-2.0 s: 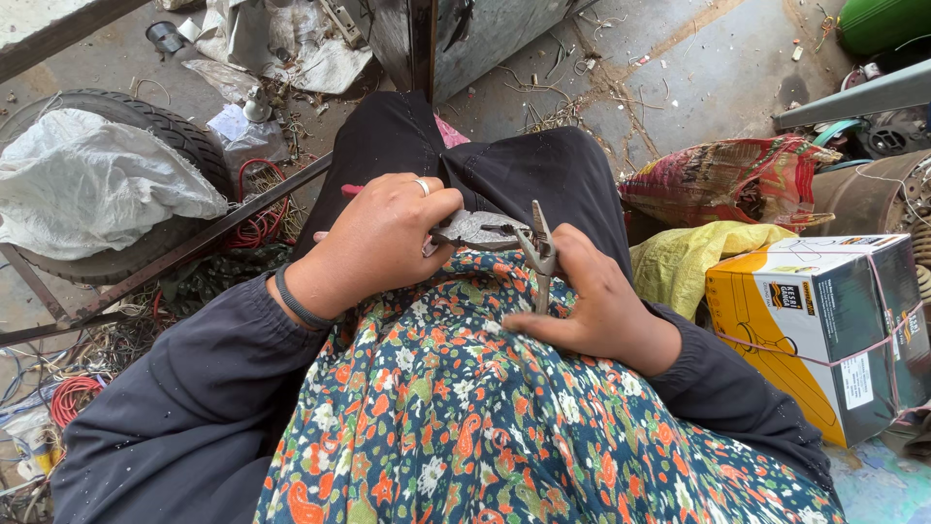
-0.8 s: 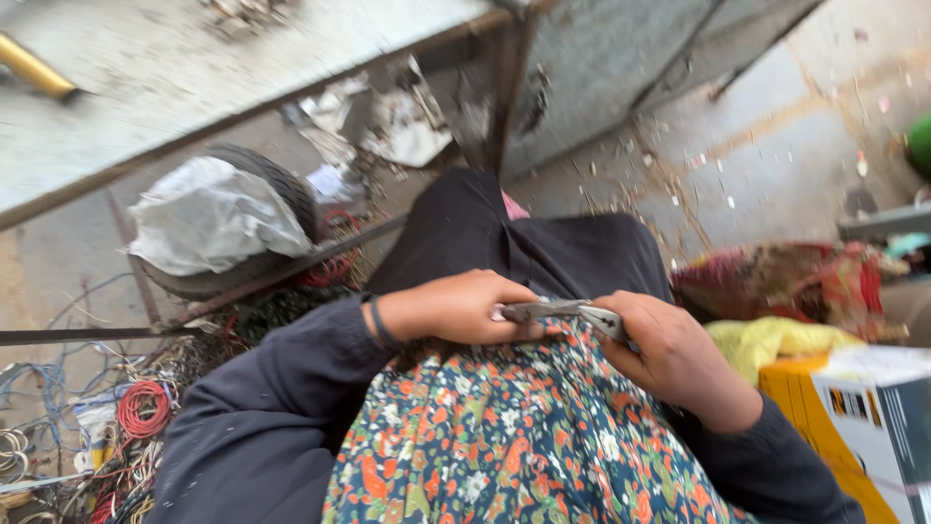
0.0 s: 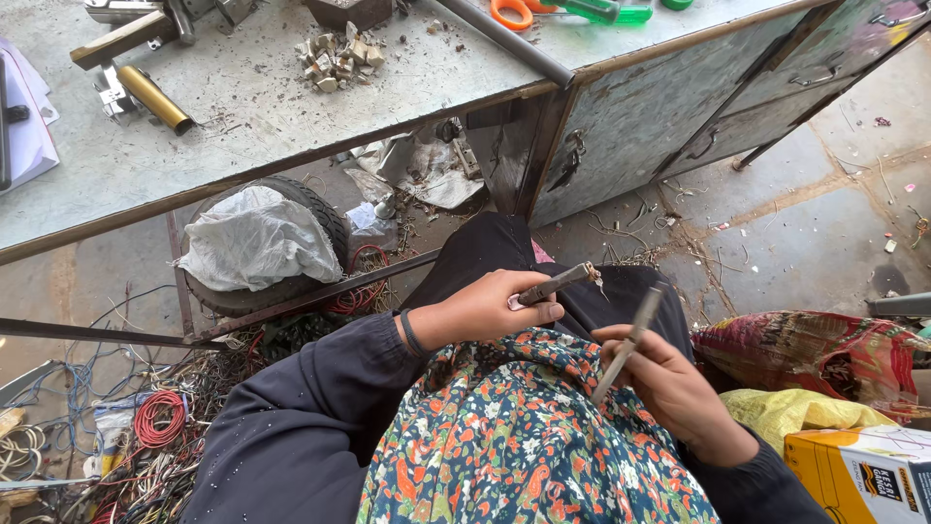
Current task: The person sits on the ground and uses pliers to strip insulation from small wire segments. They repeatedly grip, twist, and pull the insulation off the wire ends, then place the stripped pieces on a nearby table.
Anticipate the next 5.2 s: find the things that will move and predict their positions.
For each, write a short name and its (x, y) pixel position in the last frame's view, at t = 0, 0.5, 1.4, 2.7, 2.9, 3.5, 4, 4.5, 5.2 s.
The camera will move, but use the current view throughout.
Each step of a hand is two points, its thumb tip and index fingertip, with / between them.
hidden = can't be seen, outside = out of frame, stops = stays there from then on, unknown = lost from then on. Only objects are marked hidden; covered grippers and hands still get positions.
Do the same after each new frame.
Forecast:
dark combination pliers with red handles: (544, 288) (541, 284) (551, 318) (546, 332) stops
silver needle-nose pliers: (630, 342) (612, 348) (625, 360) (620, 364) (613, 366) (615, 370) (608, 373) (613, 375) (629, 370)
small metal contact piece with wire and ring terminal: (596, 277) (589, 267) (606, 320) (602, 340) (599, 337) (597, 337) (595, 339) hidden hidden
left hand: (562, 313)/(545, 314) (560, 307)/(544, 305) (563, 337)/(543, 323) (544, 350)/(546, 322) (546, 347)/(544, 326) (546, 347)/(546, 326) (542, 348)/(540, 328) (539, 352)/(546, 325) (540, 342)/(545, 323)
right hand: (627, 349)/(603, 335) (603, 365)/(602, 345) (629, 390)/(618, 363) (607, 406)/(616, 349) (598, 418)/(609, 370) (608, 409)/(608, 366) (611, 418)/(608, 372) (593, 419)/(603, 384) (621, 389)/(649, 350)

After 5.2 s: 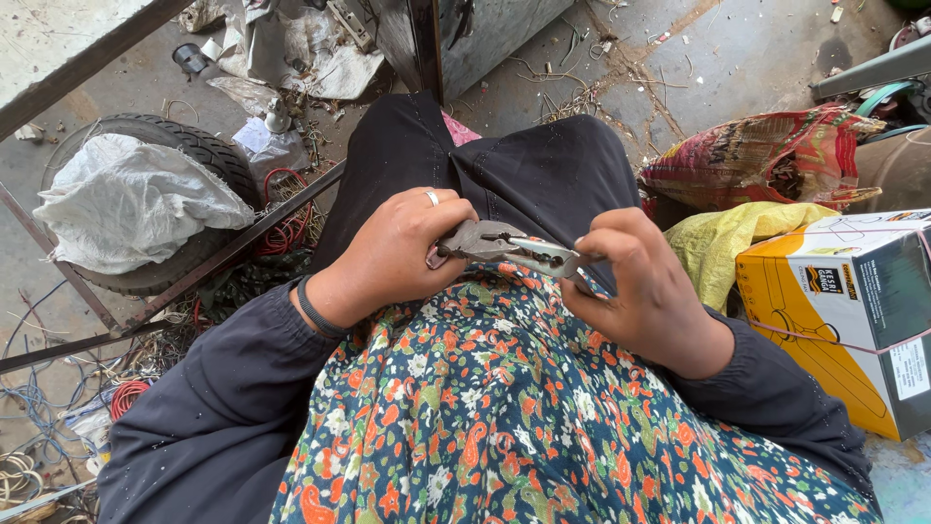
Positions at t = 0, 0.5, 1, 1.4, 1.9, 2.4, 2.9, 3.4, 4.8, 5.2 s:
dark combination pliers with red handles: (465, 240) (476, 232) (484, 247) (476, 243) (470, 246) (457, 249) (455, 253) (454, 252) (476, 277) (460, 230)
silver needle-nose pliers: (564, 262) (576, 237) (584, 247) (578, 263) (557, 275) (545, 278) (540, 281) (541, 283) (564, 282) (569, 266)
small metal contact piece with wire and ring terminal: hidden hidden (547, 234) (544, 241) (528, 242) hidden hidden hidden hidden (518, 209)
left hand: (464, 253)/(464, 231) (484, 249)/(473, 228) (506, 272)/(482, 256) (482, 265)/(472, 246) (484, 270)/(467, 248) (475, 276)/(455, 253) (472, 282)/(453, 254) (467, 276)/(451, 252) (482, 302)/(489, 295) (484, 254)/(472, 248)
right hand: (561, 283)/(581, 235) (573, 251)/(576, 196) (560, 271)/(563, 217) (602, 299)/(564, 241) (575, 319)/(543, 263) (575, 319)/(525, 256) (570, 318)/(520, 267) (561, 323)/(515, 255) (558, 304)/(545, 268) (594, 299)/(571, 266)

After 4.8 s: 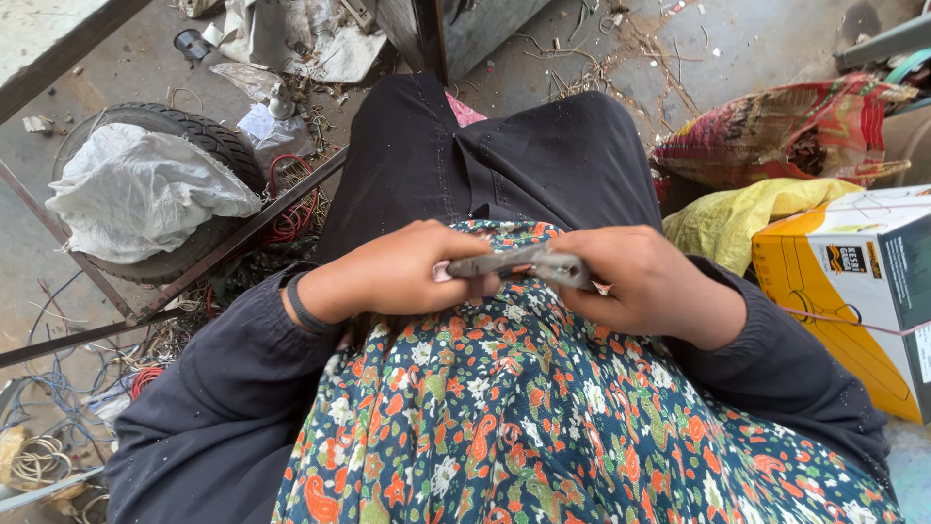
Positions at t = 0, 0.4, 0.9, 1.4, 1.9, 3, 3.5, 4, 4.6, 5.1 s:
dark combination pliers with red handles: (479, 265) (463, 218) (488, 249) (493, 244) (494, 249) (441, 187) (441, 198) (454, 228) (465, 236) (468, 243)
silver needle-nose pliers: (569, 271) (574, 254) (604, 258) (594, 243) (577, 243) (551, 285) (529, 284) (533, 274) (542, 278) (556, 282)
small metal contact piece with wire and ring terminal: hidden (522, 196) (558, 240) (563, 234) (563, 231) (498, 167) (501, 182) (499, 219) (518, 226) (532, 243)
left hand: (485, 290)/(492, 283) (486, 241)/(475, 236) (502, 272)/(490, 260) (506, 272)/(486, 255) (501, 276)/(489, 258) (465, 198)/(439, 195) (470, 213)/(451, 206) (490, 243)/(472, 232) (489, 259)/(497, 217) (490, 270)/(495, 233)
right hand: (563, 293)/(549, 256) (599, 288)/(576, 254) (559, 294)/(578, 235) (562, 266)/(572, 225) (577, 259)/(566, 229) (549, 322)/(514, 313) (548, 308)/(509, 300) (556, 296)/(509, 284) (555, 302)/(506, 296) (561, 302)/(555, 333)

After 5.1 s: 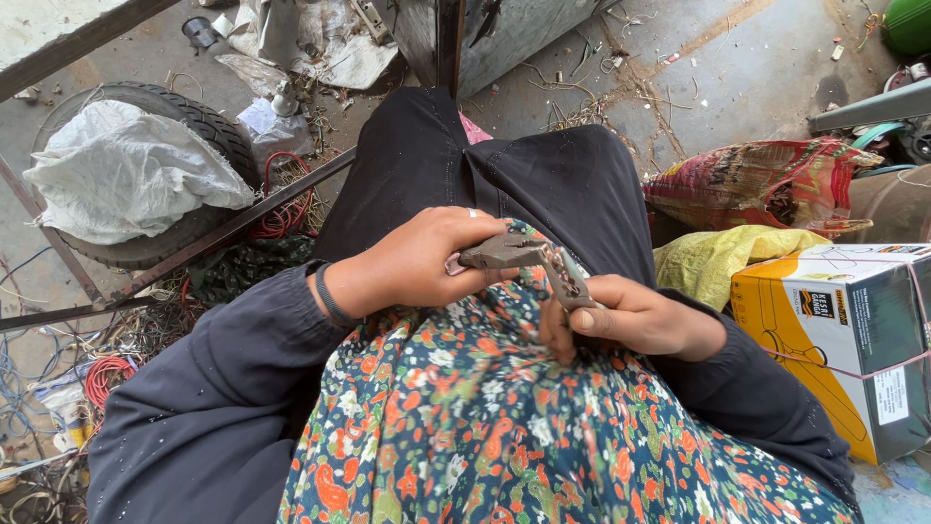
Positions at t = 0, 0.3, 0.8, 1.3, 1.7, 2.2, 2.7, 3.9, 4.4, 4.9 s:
dark combination pliers with red handles: (490, 252) (488, 254) (494, 279) (495, 257) (499, 241) (504, 251) (505, 262) (509, 252) (492, 223) (462, 185)
silver needle-nose pliers: (573, 297) (579, 294) (598, 316) (594, 319) (635, 224) (674, 218) (650, 236) (656, 266) (663, 234) (533, 270)
small metal contact piece with wire and ring terminal: (553, 258) (547, 256) (552, 293) (555, 259) (567, 228) (582, 229) (575, 258) (584, 244) (564, 216) (531, 174)
left hand: (510, 280)/(517, 245) (507, 281)/(506, 261) (489, 301)/(488, 288) (501, 281)/(491, 273) (513, 269)/(511, 254) (511, 278)/(517, 251) (508, 293)/(520, 251) (520, 284)/(501, 264) (503, 246)/(482, 234) (482, 204)/(461, 187)
right hand: (579, 316)/(567, 346) (574, 313)/(573, 325) (603, 343)/(604, 318) (603, 336)/(555, 301) (555, 287)/(592, 225) (601, 242)/(600, 224) (591, 269)/(587, 258) (593, 265)/(590, 253) (616, 251)/(597, 210) (557, 299)/(522, 279)

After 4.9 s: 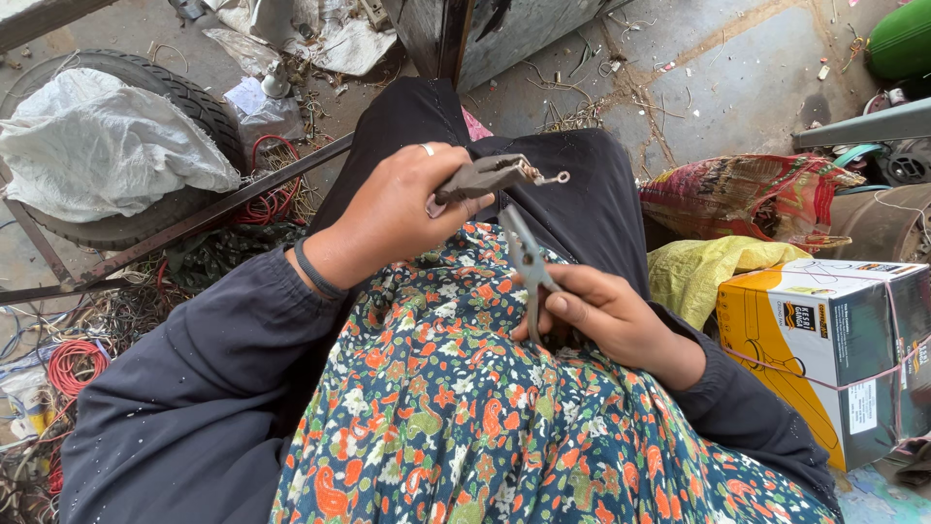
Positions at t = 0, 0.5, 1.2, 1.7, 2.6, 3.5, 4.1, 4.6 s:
dark combination pliers with red handles: (467, 182) (467, 193) (468, 199) (470, 212) (446, 193) (519, 271) (531, 269) (533, 274)
silver needle-nose pliers: (532, 271) (563, 262) (563, 269) (550, 272) (546, 280) (649, 278) (673, 283) (678, 293)
small metal contact piece with wire and ring terminal: (537, 175) (535, 201) (536, 210) (521, 222) (511, 215) (588, 270) (604, 265) (608, 269)
left hand: (486, 202)/(466, 184) (469, 212)/(458, 189) (466, 216)/(465, 192) (459, 223)/(467, 196) (442, 198)/(444, 171) (529, 298)/(533, 276) (540, 303)/(532, 278) (540, 309)/(535, 284)
right hand: (556, 300)/(521, 279) (584, 286)/(550, 279) (585, 285)/(542, 285) (573, 287)/(531, 280) (573, 292)/(526, 288) (589, 313)/(601, 260) (604, 281)/(626, 261) (601, 284)/(627, 265)

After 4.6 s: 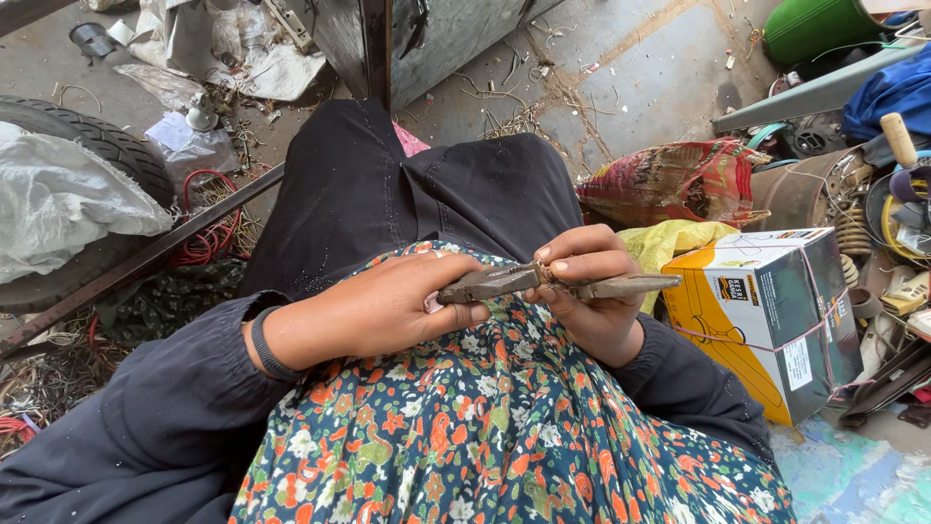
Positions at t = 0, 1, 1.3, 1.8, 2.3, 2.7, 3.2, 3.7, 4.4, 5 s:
dark combination pliers with red handles: (474, 285) (469, 286) (437, 242) (365, 200) (374, 201) (384, 206) (426, 253) (463, 286) (472, 304) (481, 316)
silver needle-nose pliers: (611, 287) (599, 298) (586, 239) (488, 292) (474, 307) (527, 255) (564, 237) (561, 258) (574, 271) (583, 283)
small metal contact piece with wire and ring terminal: (544, 272) (538, 275) (498, 226) (411, 174) (374, 137) (383, 153) (459, 220) (523, 265) (534, 292) (548, 307)
left hand: (484, 320)/(479, 295) (480, 318)/(469, 294) (450, 268)/(441, 259) (403, 214)/(371, 216) (405, 217)/(394, 251) (420, 237)/(417, 257) (462, 289)/(448, 285) (485, 320)/(491, 287) (494, 341)/(476, 320) (502, 349)/(489, 331)
right hand: (540, 287)/(561, 267) (534, 288)/(556, 270) (543, 267)/(541, 244) (490, 345)/(457, 309) (500, 323)/(466, 320) (548, 283)/(499, 253) (589, 261)/(529, 230) (553, 277)/(538, 228) (595, 262)/(570, 232) (603, 267)/(572, 219)

